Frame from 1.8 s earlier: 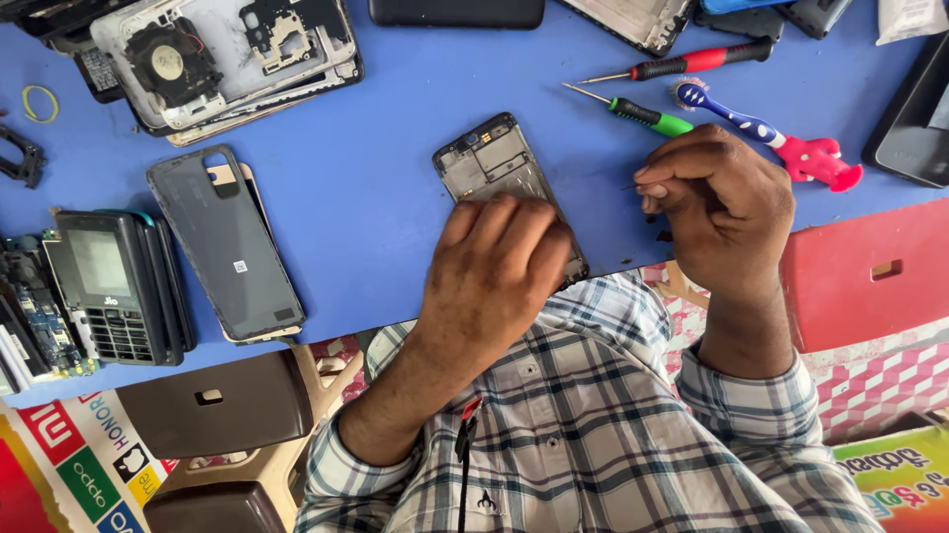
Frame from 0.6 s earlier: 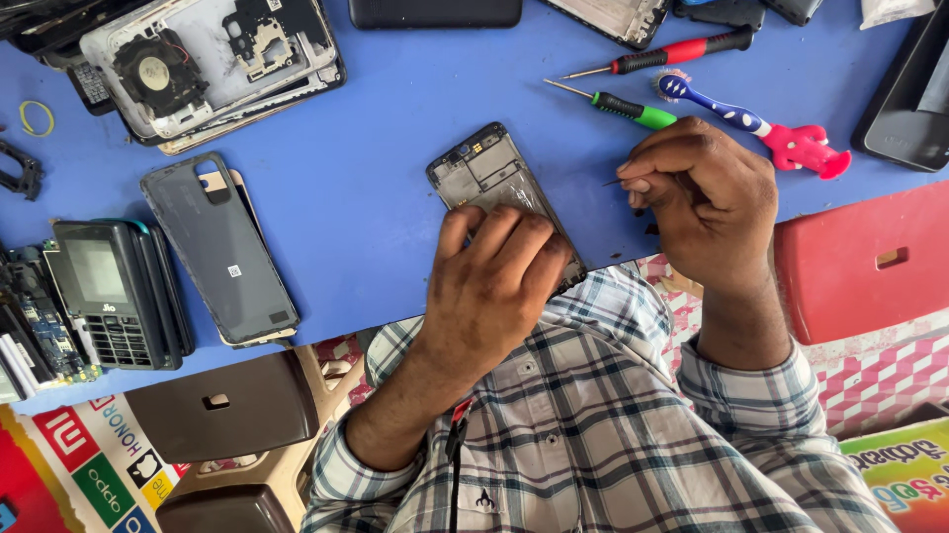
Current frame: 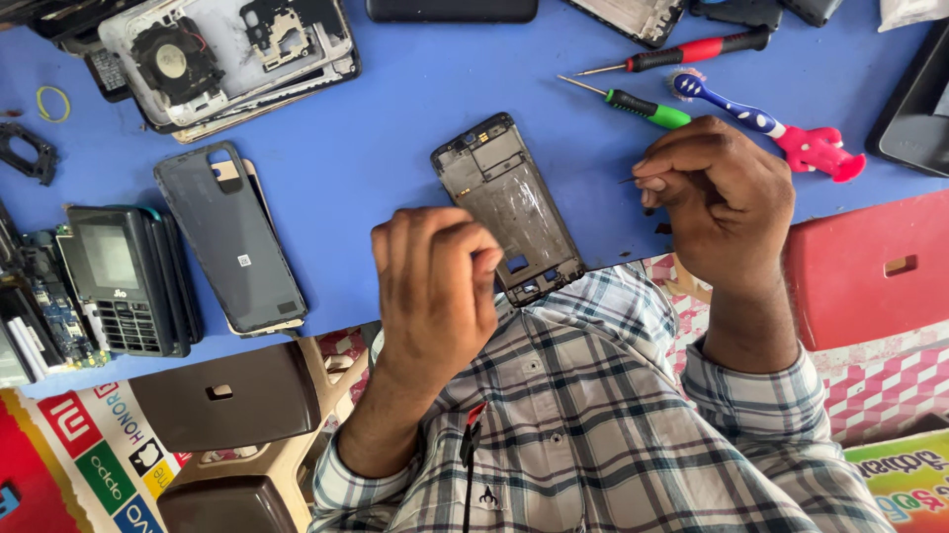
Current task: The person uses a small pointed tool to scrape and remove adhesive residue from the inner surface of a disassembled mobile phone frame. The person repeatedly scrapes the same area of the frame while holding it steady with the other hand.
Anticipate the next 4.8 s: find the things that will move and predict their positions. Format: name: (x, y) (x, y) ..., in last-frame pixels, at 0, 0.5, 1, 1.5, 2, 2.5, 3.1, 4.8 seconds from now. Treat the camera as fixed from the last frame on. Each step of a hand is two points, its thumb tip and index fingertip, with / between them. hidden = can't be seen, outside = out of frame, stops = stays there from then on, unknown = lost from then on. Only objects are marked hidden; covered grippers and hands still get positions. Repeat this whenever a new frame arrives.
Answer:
grey metal phone frame: (507, 209) (507, 209) (512, 205) (521, 196) (522, 184) stops
small thin metal scraping blade: (629, 181) (631, 179) (628, 168) (631, 168) (632, 167) (634, 169) (626, 156) hidden
left hand: (501, 241)/(484, 242) (489, 315)/(469, 294) (560, 303)/(497, 209) (556, 293)/(505, 220) (486, 271)/(444, 235) (485, 325)/(448, 325) (501, 309)/(423, 234) (461, 284)/(441, 257)

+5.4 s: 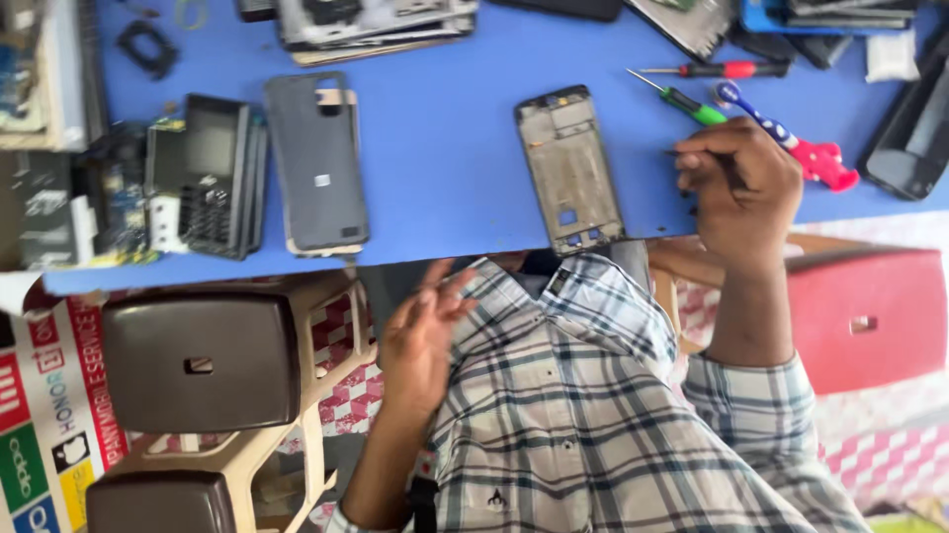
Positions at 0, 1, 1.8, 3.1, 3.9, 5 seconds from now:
grey metal phone frame: (569, 170) (569, 170) (569, 170) (563, 189) stops
left hand: (431, 295)/(446, 293) (426, 276)/(406, 255) (359, 261)/(345, 250) (533, 269)/(513, 129) (542, 259)/(516, 137) (538, 257)/(517, 133)
right hand: (700, 158)/(689, 157) (690, 144)/(668, 143) (689, 155)/(672, 158) (588, 139)/(564, 135) (571, 160)/(563, 136) (571, 161)/(558, 136)

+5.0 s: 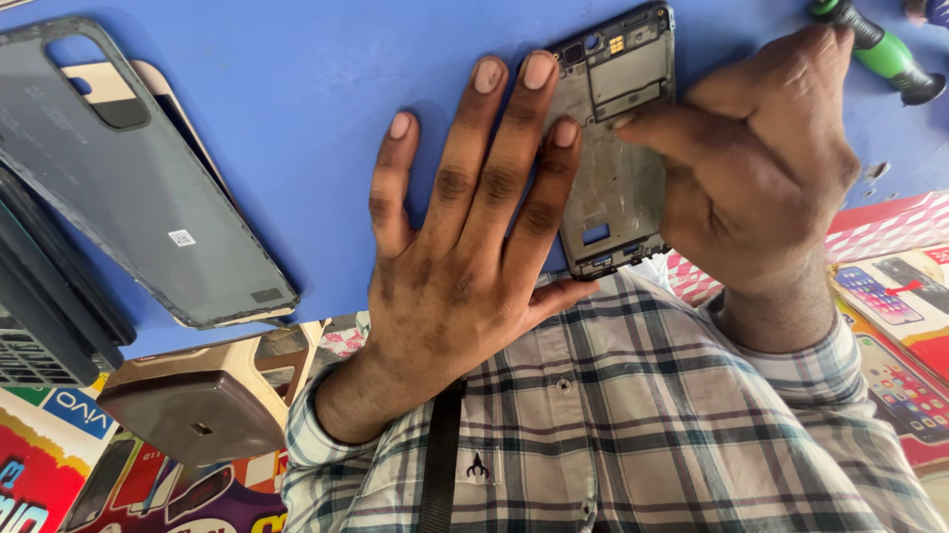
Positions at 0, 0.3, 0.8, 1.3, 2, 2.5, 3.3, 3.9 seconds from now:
small thin metal scraping blade: (611, 129) (604, 142) (601, 144) (597, 147) (593, 146) (593, 159) (579, 144) (593, 139)
left hand: (601, 293)/(564, 130) (596, 296)/(564, 132) (591, 302)/(565, 132) (592, 298)/(567, 130) (592, 296)/(557, 132) (591, 299)/(546, 123) (592, 296)/(547, 121) (593, 295)/(548, 111)
right hand: (651, 148)/(638, 123) (656, 140)/(631, 127) (646, 149)/(628, 131) (641, 141)/(624, 135) (643, 144)/(622, 137) (630, 150)/(617, 144) (620, 159)/(607, 153) (622, 155)/(614, 150)

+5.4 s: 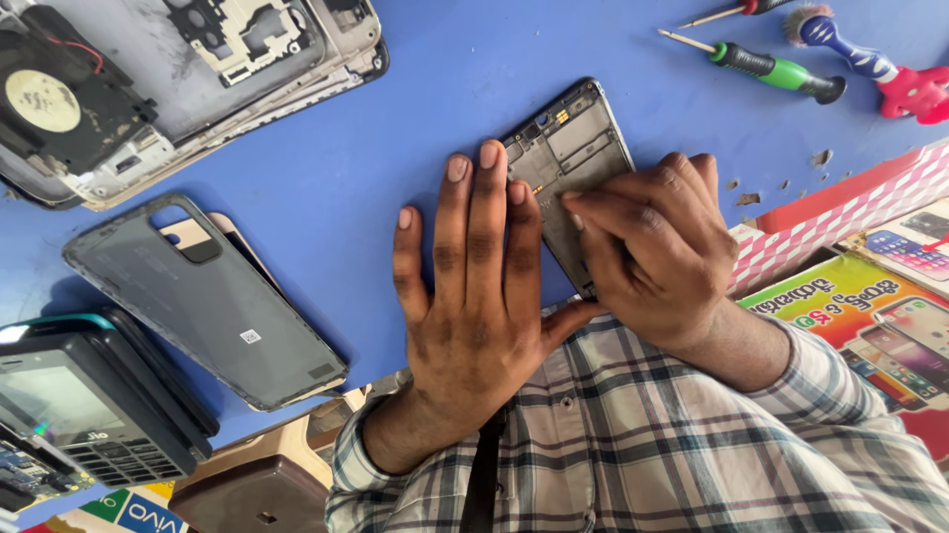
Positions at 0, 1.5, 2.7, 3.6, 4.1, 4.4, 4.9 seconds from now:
grey metal phone frame: (578, 192) (582, 197) (594, 216) (587, 201) stops
small thin metal scraping blade: (560, 201) (576, 190) (597, 195) (594, 193) (592, 188) stops
left hand: (623, 302)/(512, 188) (627, 309)/(515, 194) (613, 332)/(550, 206) (607, 324)/(541, 199) (601, 323)/(538, 204) (603, 318)/(538, 200) (612, 316)/(540, 196)
right hand: (587, 201)/(586, 193) (585, 207)/(589, 199) (648, 187)/(624, 189) (628, 190)/(627, 197) (644, 177)/(625, 186) (641, 179)/(614, 184) (645, 186)/(612, 183)

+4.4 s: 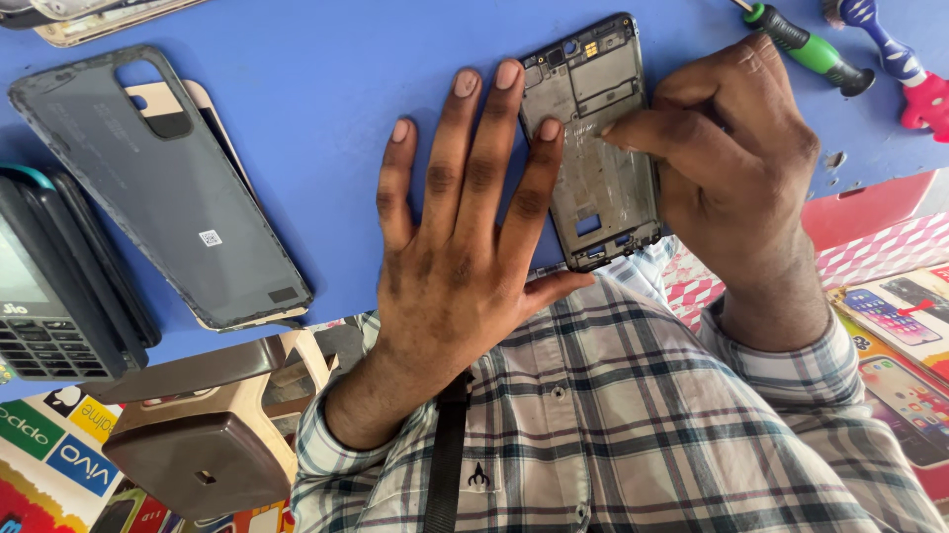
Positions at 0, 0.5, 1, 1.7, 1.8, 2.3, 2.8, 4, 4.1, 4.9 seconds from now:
right hand: (654, 129)/(628, 124) (657, 138)/(626, 124) (652, 127)/(624, 117) (641, 123)/(616, 113) (638, 123)/(615, 111) (637, 122)/(613, 111) (645, 132)/(616, 110) (651, 130)/(619, 111) (647, 133)/(619, 111) (628, 130)/(602, 118)

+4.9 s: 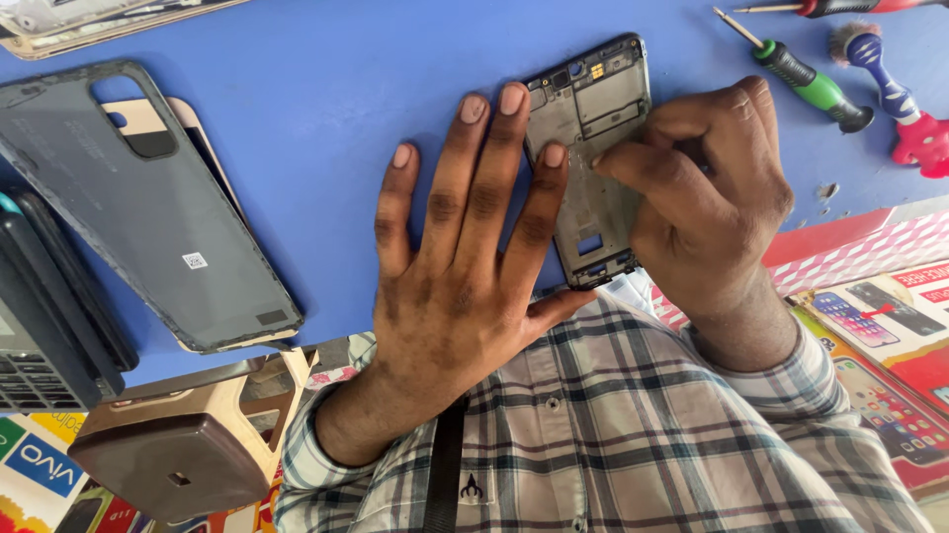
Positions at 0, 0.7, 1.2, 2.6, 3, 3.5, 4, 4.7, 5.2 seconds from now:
right hand: (635, 158)/(612, 148) (632, 150)/(607, 140) (634, 151)/(608, 142) (625, 157)/(601, 154) (614, 169)/(592, 163) (614, 166)/(599, 162) (623, 162)/(605, 154) (632, 166)/(609, 158) (632, 165)/(613, 155)

